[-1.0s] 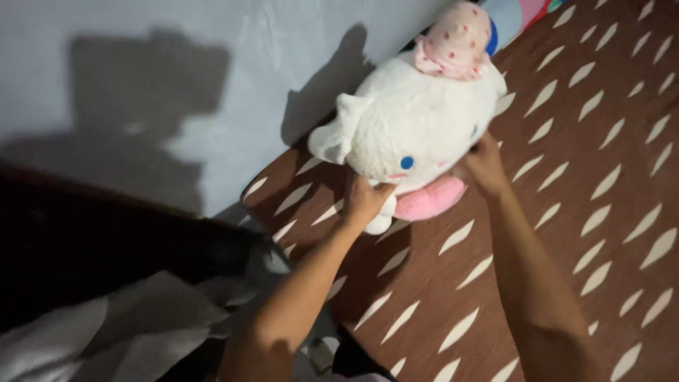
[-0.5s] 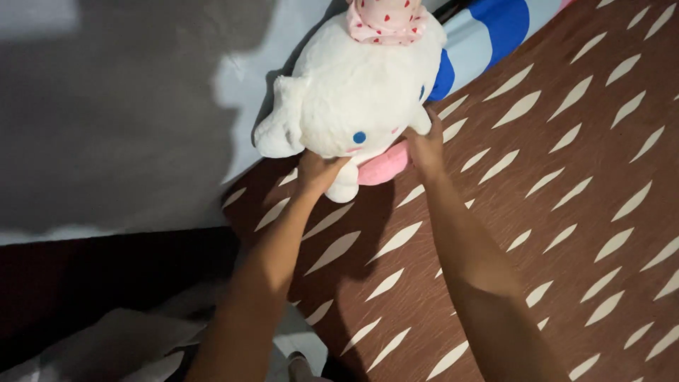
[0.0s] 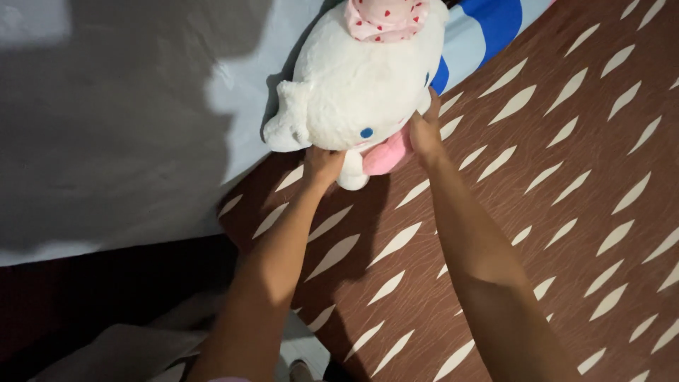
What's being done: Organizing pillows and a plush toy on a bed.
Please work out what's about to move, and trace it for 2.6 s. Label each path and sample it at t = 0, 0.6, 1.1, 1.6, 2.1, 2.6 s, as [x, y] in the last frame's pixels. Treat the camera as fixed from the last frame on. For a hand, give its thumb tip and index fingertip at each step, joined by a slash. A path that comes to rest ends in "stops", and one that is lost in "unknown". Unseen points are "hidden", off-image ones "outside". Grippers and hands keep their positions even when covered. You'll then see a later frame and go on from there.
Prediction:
white plush toy with pink hat and heart: [364, 85] [349, 87] outside outside outside hidden
left hand: [343, 143]/[338, 129] [331, 144]/[318, 131] [310, 107]/[289, 91] [291, 2]/outside [413, 124]/[423, 117] [517, 273]/[518, 272]
right hand: [405, 101]/[427, 85] [399, 113]/[416, 92] [412, 72]/[409, 64] [455, 10]/outside [513, 215]/[503, 182] [542, 356]/[545, 329]

